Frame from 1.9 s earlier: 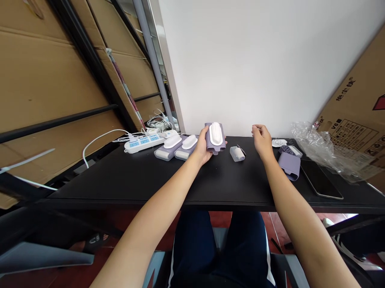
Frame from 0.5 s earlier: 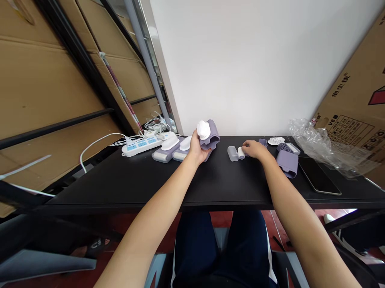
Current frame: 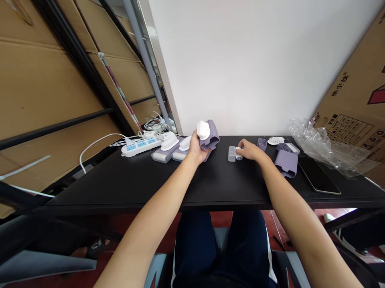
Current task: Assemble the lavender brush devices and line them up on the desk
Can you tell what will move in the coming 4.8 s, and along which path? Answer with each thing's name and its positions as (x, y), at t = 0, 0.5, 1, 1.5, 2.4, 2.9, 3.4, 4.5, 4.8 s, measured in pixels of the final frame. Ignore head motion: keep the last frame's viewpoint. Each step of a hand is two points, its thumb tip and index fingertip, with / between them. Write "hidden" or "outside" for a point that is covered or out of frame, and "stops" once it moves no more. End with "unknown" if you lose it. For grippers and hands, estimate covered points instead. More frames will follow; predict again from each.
lavender device body with white brush: (208, 134) (221, 144) (224, 147) (224, 148) (225, 149) (226, 150) (220, 145) (224, 153) (224, 152)
small white roller: (239, 152) (248, 128) (240, 130) (236, 134) (234, 139) (234, 140) (224, 130) (235, 143) (235, 143)
clear plastic cap: (232, 154) (232, 154) (232, 154) (232, 154) (232, 154) (232, 154) (232, 151) (252, 139) (247, 139)
left hand: (200, 129)/(207, 127) (218, 131)/(218, 130) (228, 144)/(225, 133) (229, 143)/(226, 136) (227, 141)/(226, 137) (227, 143)/(227, 137) (214, 129)/(218, 136) (212, 134)/(216, 136) (213, 134)/(217, 136)
right hand: (237, 152)/(239, 148) (243, 129)/(244, 125) (238, 128)/(238, 127) (233, 136)/(231, 131) (232, 142)/(225, 138) (236, 136)/(226, 135) (228, 159)/(229, 147) (250, 125)/(253, 130) unknown

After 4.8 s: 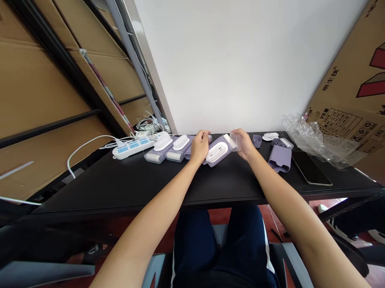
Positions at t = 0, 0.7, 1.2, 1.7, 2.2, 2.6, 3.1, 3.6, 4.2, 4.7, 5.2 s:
lavender device body with white brush: (218, 150) (219, 151) (218, 151) (219, 153) (217, 146) (222, 153) (223, 158) stops
clear plastic cap: (241, 136) (230, 137) (228, 137) (222, 133) (217, 130) hidden hidden hidden hidden hidden hidden
small lavender pusher plate: (241, 149) (241, 149) (241, 149) (241, 149) (241, 149) (241, 149) (241, 149) (241, 149) (224, 134) (213, 135) (216, 135)
metal coil spring: hidden hidden hidden hidden hidden hidden (276, 121) (243, 130) (232, 133) (222, 136) (224, 139)
left hand: (207, 132)/(211, 134) (207, 132)/(212, 134) (208, 133)/(212, 134) (215, 134)/(217, 135) (211, 130)/(211, 128) (216, 139)/(214, 139) (219, 144)/(219, 138) (215, 138)/(217, 136) (218, 138)/(219, 135) (215, 135)/(214, 134) (218, 136)/(219, 131)

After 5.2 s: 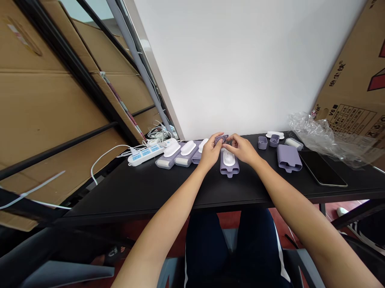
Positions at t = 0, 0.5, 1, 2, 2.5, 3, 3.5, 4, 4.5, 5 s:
small lavender pusher plate: (221, 139) (223, 137) (225, 139) (228, 139) (226, 141) (221, 141) (222, 140) (222, 140) (228, 145) (228, 146)
metal coil spring: (229, 142) (230, 142) (230, 143) hidden hidden (227, 146) (228, 148) (228, 148) (236, 150) (232, 161)
left hand: (223, 140)/(223, 134) (221, 140)/(226, 134) (221, 142)/(228, 136) (223, 144)/(229, 136) (225, 144)/(228, 137) (221, 142)/(222, 132) (223, 140)/(222, 132) (223, 141)/(223, 137) (226, 145)/(230, 135) (228, 147)/(231, 137)
right hand: (223, 146)/(227, 143) (224, 145)/(227, 147) (224, 144)/(227, 147) (226, 142)/(230, 146) (226, 143)/(230, 148) (227, 138)/(227, 147) (228, 140)/(229, 143) (230, 140)/(230, 144) (229, 141)/(232, 148) (231, 145)/(232, 148)

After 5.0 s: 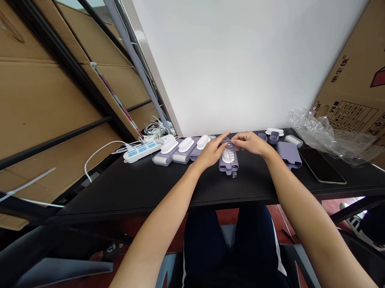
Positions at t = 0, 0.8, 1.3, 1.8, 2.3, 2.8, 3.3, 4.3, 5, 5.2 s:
small lavender pusher plate: (227, 142) (226, 137) (248, 129) (244, 134) (228, 129) (232, 132) (234, 134) (200, 131) stops
metal coil spring: (231, 158) (216, 150) (230, 125) (236, 121) (224, 140) (228, 138) (223, 135) (218, 133) (218, 133) (220, 135)
lavender end cap: (262, 137) (262, 137) (262, 137) (262, 137) (262, 137) (262, 137) (262, 137) (255, 140) (247, 141) (243, 136)
left hand: (227, 144)/(230, 133) (222, 134)/(220, 132) (232, 149)/(233, 143) (226, 143)/(225, 142) (229, 146)/(224, 129) (219, 138)/(222, 135) (216, 137)/(218, 134) (206, 131)/(202, 125) (206, 131)/(201, 125) (210, 131)/(205, 125)
right hand: (231, 142)/(231, 145) (227, 132)/(229, 140) (245, 122)/(246, 126) (245, 128)/(245, 130) (225, 140)/(228, 141) (244, 133)/(243, 130) (242, 138)/(238, 135) (256, 137)/(254, 133) (247, 145)/(250, 140) (243, 143)/(245, 135)

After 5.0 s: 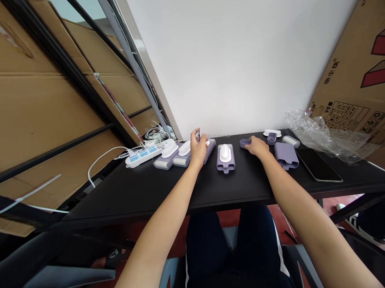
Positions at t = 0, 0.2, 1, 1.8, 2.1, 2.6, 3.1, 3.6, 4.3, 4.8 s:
small lavender pusher plate: (198, 135) (201, 137) (203, 136) (202, 139) (203, 139) (203, 138) (205, 137) (203, 136) (206, 137) (202, 136)
lavender end cap: (245, 143) (241, 138) (234, 136) (234, 133) (232, 131) (234, 130) (231, 132) (230, 131) (226, 134) (233, 132)
left hand: (205, 134)/(200, 129) (209, 134)/(204, 129) (212, 135)/(206, 130) (212, 135)/(206, 135) (212, 135)/(207, 134) (212, 135)/(208, 133) (213, 135)/(209, 131) (211, 134)/(207, 130) (216, 136)/(208, 128) (210, 132)/(205, 129)
right hand: (245, 146)/(248, 141) (241, 144)/(243, 137) (234, 142)/(233, 134) (233, 141)/(229, 127) (236, 130)/(232, 124) (232, 137)/(232, 124) (228, 138)/(230, 123) (225, 139)/(229, 123) (222, 142)/(225, 125) (227, 136)/(232, 125)

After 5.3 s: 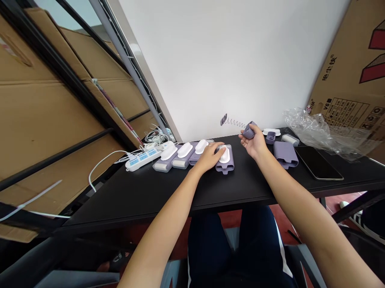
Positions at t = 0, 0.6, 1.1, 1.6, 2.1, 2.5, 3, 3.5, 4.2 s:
lavender device body with white brush: (225, 158) (225, 157) (231, 160) (207, 133) (201, 131) (202, 131) (200, 132) (203, 133) (212, 136)
small lavender pusher plate: (224, 119) (215, 133) (213, 129) (227, 115) (216, 127) (216, 129) (215, 130) hidden hidden
metal coil spring: (235, 123) (227, 133) (225, 130) (236, 119) (227, 127) (229, 128) (228, 129) (230, 130) (229, 135)
lavender end cap: (249, 130) (242, 139) (241, 136) (249, 127) (244, 129) (246, 128) (246, 128) (245, 128) (237, 133)
left hand: (224, 148)/(225, 144) (224, 147)/(219, 142) (223, 147)/(223, 143) (194, 134)/(198, 133) (188, 134)/(191, 132) (187, 133)/(187, 130) (187, 133)/(186, 129) (190, 132)/(187, 129) (200, 134)/(194, 128)
right hand: (249, 125)/(247, 129) (241, 134)/(240, 138) (241, 132)/(239, 135) (251, 123)/(247, 127) (244, 126)/(242, 130) (243, 126)/(244, 128) (242, 126)/(244, 126) (240, 126)/(242, 126) (233, 129)/(234, 130)

